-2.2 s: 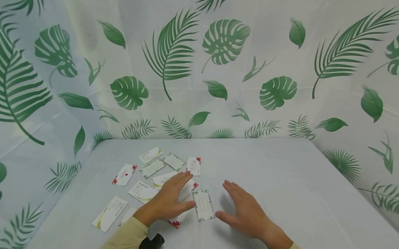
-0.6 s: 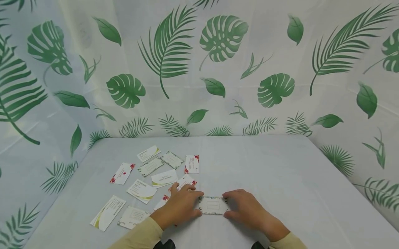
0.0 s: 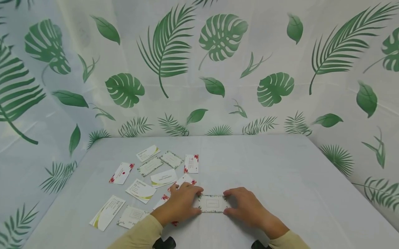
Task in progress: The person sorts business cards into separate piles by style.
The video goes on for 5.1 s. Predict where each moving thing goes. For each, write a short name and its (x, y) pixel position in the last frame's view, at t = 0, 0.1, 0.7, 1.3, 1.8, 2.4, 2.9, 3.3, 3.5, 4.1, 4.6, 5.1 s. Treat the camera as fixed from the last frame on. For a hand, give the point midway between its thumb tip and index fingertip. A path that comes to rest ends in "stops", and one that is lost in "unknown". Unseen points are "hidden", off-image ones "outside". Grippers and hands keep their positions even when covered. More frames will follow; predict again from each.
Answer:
green leaf-bordered business card: (213, 203) (213, 202) (214, 196) (216, 168) (215, 162) stops
left hand: (210, 200) (210, 200) (211, 192) (214, 164) (214, 159) (211, 162) (201, 177) (187, 188) (177, 185) (156, 202) (141, 216) (140, 218)
right hand: (231, 201) (231, 201) (231, 195) (231, 167) (230, 162) (231, 164) (225, 177) (213, 185) (203, 185) (180, 202) (153, 226) (153, 226)

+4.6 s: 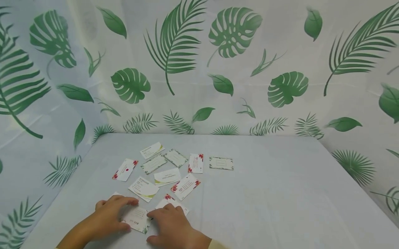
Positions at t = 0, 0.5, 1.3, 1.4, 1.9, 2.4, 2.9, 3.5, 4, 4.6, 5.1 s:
green leaf-bordered business card: (137, 220) (136, 222) (137, 224) (137, 224) (141, 220) (157, 206) (188, 188) (220, 166) stops
left hand: (143, 215) (142, 217) (141, 219) (142, 220) (144, 217) (157, 203) (187, 185) (219, 164) (223, 162) stops
right hand: (155, 227) (155, 227) (156, 226) (157, 225) (162, 218) (177, 205) (207, 187) (236, 166) stops

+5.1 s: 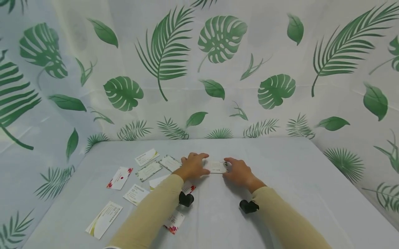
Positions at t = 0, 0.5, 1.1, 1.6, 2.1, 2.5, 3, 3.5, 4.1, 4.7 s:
green leaf-bordered business card: (170, 163) (170, 163) (169, 164) (168, 163) (168, 163) (168, 162) (167, 162) (166, 160) (188, 156) (216, 164)
left hand: (216, 164) (183, 163) (170, 166) (170, 159) (169, 160) (169, 159) (169, 159) (168, 157) (188, 153) (214, 161)
right hand: (231, 166) (199, 172) (184, 169) (182, 164) (183, 163) (183, 162) (183, 162) (183, 159) (205, 156) (231, 162)

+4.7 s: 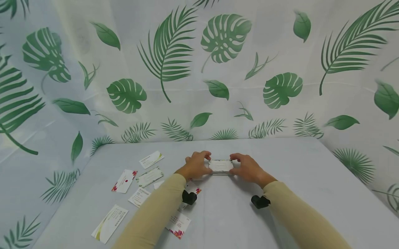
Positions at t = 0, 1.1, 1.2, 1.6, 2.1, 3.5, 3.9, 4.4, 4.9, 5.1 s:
green leaf-bordered business card: (149, 177) (149, 177) (149, 177) (149, 177) hidden (156, 174) (163, 172) (177, 168) (199, 167) (207, 167)
left hand: (219, 162) (219, 166) (219, 165) (211, 164) (180, 166) (160, 173) (168, 170) (175, 169) (196, 166) (204, 167)
right hand: (236, 163) (237, 165) (237, 163) (232, 164) (209, 168) (175, 172) (179, 169) (193, 165) (216, 165) (224, 166)

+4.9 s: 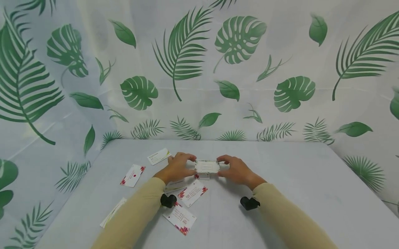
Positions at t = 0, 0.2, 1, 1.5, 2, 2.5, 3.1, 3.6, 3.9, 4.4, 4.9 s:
green leaf-bordered business card: (207, 167) (215, 167) (228, 169) stops
left hand: (203, 165) (211, 166) (225, 168) (226, 168) (226, 169) (225, 167) (202, 167) (182, 181) (176, 190) (180, 208) (182, 216)
right hand: (224, 166) (232, 166) (245, 168) (247, 169) (246, 169) (246, 169) (230, 173) (205, 184) (199, 191) (196, 214) (195, 222)

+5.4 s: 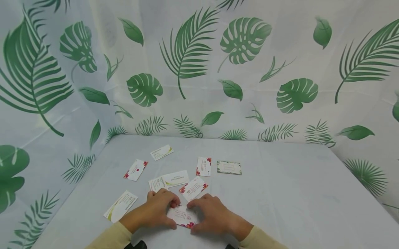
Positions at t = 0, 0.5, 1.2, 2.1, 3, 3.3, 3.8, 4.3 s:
red floral business card: (182, 216) (182, 216) (187, 207) (228, 180) (255, 166) stops
left hand: (186, 215) (184, 213) (187, 205) (222, 179) (249, 167) (252, 168) stops
right hand: (196, 219) (197, 218) (204, 208) (243, 181) (269, 168) stops

